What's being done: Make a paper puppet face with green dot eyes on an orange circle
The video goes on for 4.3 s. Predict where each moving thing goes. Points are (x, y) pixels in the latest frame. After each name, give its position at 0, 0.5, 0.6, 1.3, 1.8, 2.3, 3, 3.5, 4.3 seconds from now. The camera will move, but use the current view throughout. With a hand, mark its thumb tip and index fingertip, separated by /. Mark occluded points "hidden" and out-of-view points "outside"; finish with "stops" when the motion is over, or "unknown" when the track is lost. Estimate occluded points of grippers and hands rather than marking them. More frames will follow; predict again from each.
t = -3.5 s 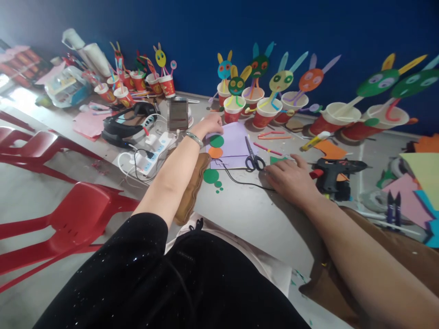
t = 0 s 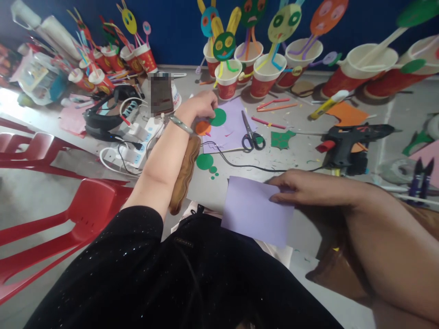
orange paper circle: (203, 129) (203, 129) (203, 129) (203, 129) (203, 127) (204, 127) (226, 126) (261, 153) (275, 161)
left hand: (209, 119)/(215, 113) (216, 112)/(216, 116) (217, 112)/(217, 117) (215, 119)/(213, 115) (209, 126)/(205, 119) (201, 131)/(204, 125) (227, 133)/(225, 124) (257, 151)/(264, 150) (273, 154)/(285, 153)

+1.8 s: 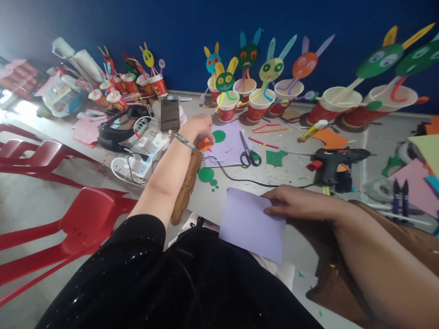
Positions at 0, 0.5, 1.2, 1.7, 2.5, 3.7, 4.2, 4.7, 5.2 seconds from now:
lavender rectangular paper sheet: (252, 223) (251, 222) (251, 223) (252, 223) (252, 224) (252, 224) (252, 222) (258, 170) (211, 117)
orange paper circle: (205, 143) (206, 144) (226, 144) (257, 169) (270, 177) stops
left hand: (211, 143)/(208, 136) (203, 146)/(206, 142) (227, 150)/(226, 142) (254, 168)/(260, 167) (268, 171)/(279, 170) stops
right hand: (263, 211)/(275, 213) (262, 211)/(273, 212) (262, 212)/(271, 214) (265, 213)/(274, 214) (267, 212)/(273, 212) (267, 213)/(274, 211) (268, 213)/(274, 212) (275, 171)/(277, 171) (273, 160)/(279, 164)

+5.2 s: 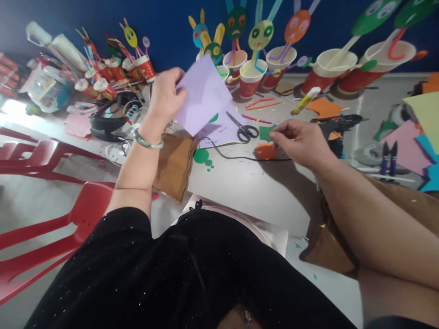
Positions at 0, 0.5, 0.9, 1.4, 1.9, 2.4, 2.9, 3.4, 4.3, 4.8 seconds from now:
lavender rectangular paper sheet: (201, 96) (181, 98) (187, 106) stops
orange paper circle: (265, 152) (265, 151) (264, 150) (264, 151) (265, 150) (267, 156) (262, 150) (266, 158) (255, 148) (255, 148)
small green paper dot: (209, 161) (209, 161) (209, 161) (209, 161) (209, 161) (210, 159) (236, 158) hidden hidden hidden
left hand: (185, 93)/(186, 91) (197, 121)/(203, 107) (206, 160)/(205, 160) (209, 161)/(208, 160) (208, 160)/(211, 162) (206, 160)/(213, 159) (233, 160)/(233, 161) (257, 163)/(256, 166) (254, 167)/(257, 172) (256, 168)/(258, 172)
right hand: (266, 134)/(272, 138) (272, 145)/(272, 144) (264, 152)/(272, 147) (265, 153)/(272, 148) (271, 145)/(275, 144) (271, 150)/(273, 150) (267, 145)/(270, 146) (269, 151)/(268, 149) (298, 111)/(317, 101) (298, 100)/(304, 103)

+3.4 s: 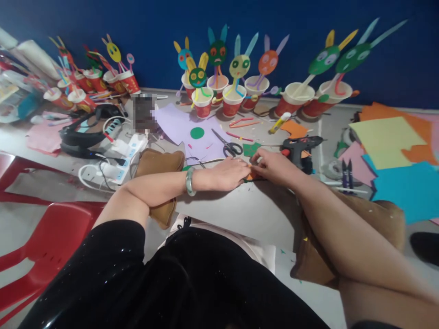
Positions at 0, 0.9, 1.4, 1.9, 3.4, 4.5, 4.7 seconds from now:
orange paper circle: (251, 175) (243, 163) stops
yellow glue stick: (280, 122) (284, 122) (285, 123) (273, 153) (257, 154) (267, 148) (264, 155)
left hand: (243, 179)/(242, 181) (241, 182)/(243, 187) (242, 183)/(244, 186) (242, 184)/(242, 189) (232, 188)/(232, 193) (235, 182)/(236, 184) (235, 184)/(235, 186)
right hand: (252, 166)/(251, 164) (273, 130)/(288, 122) (273, 122)/(278, 124) (262, 155)/(276, 152) (254, 147)/(259, 150) (258, 144)/(267, 147) (255, 148)/(261, 152)

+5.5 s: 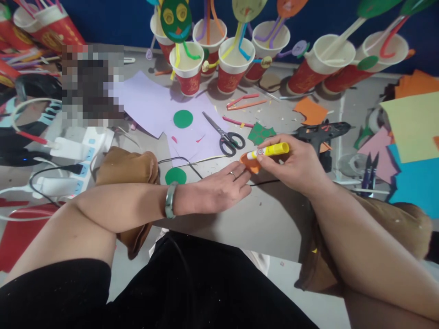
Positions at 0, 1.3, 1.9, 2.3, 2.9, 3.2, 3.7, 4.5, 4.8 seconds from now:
yellow glue stick: (268, 152) (260, 154) (263, 151) (261, 154) (276, 156) (273, 156) (282, 156) (285, 156) (276, 156)
left hand: (239, 185)/(239, 188) (240, 189)/(239, 186) (236, 188)/(240, 186) (235, 188)/(238, 186) (233, 187)/(237, 186) (233, 186)/(237, 186) (230, 185)/(236, 187) stops
right hand: (254, 154)/(258, 151) (247, 158)/(251, 155) (250, 154)/(256, 151) (248, 157)/(254, 154) (265, 159)/(272, 157) (262, 158)/(271, 156) (270, 159)/(278, 157) (272, 160)/(280, 158) (266, 160)/(274, 157)

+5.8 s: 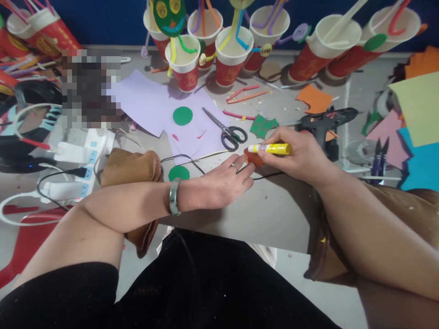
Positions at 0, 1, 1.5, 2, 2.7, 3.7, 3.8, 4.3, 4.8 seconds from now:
yellow glue stick: (270, 148) (265, 149) (291, 144) (289, 143) (283, 145) (320, 118) (334, 101) (312, 102) (295, 102)
small green paper dot: hidden hidden hidden hidden hidden hidden hidden (255, 162) (251, 150)
left hand: (238, 181)/(241, 181) (236, 181)/(241, 180) (229, 181)/(238, 183) (229, 181)/(237, 183) (231, 181)/(238, 181) (231, 177)/(238, 180) (232, 176)/(239, 178) (255, 167)/(253, 169) (253, 151)/(255, 148)
right hand: (255, 152)/(265, 149) (254, 151)/(262, 149) (277, 149)/(286, 145) (274, 149)/(283, 145) (268, 147)/(280, 144) (297, 120)/(315, 115) (315, 108)/(328, 101) (294, 107)/(317, 98) (295, 111)/(309, 100)

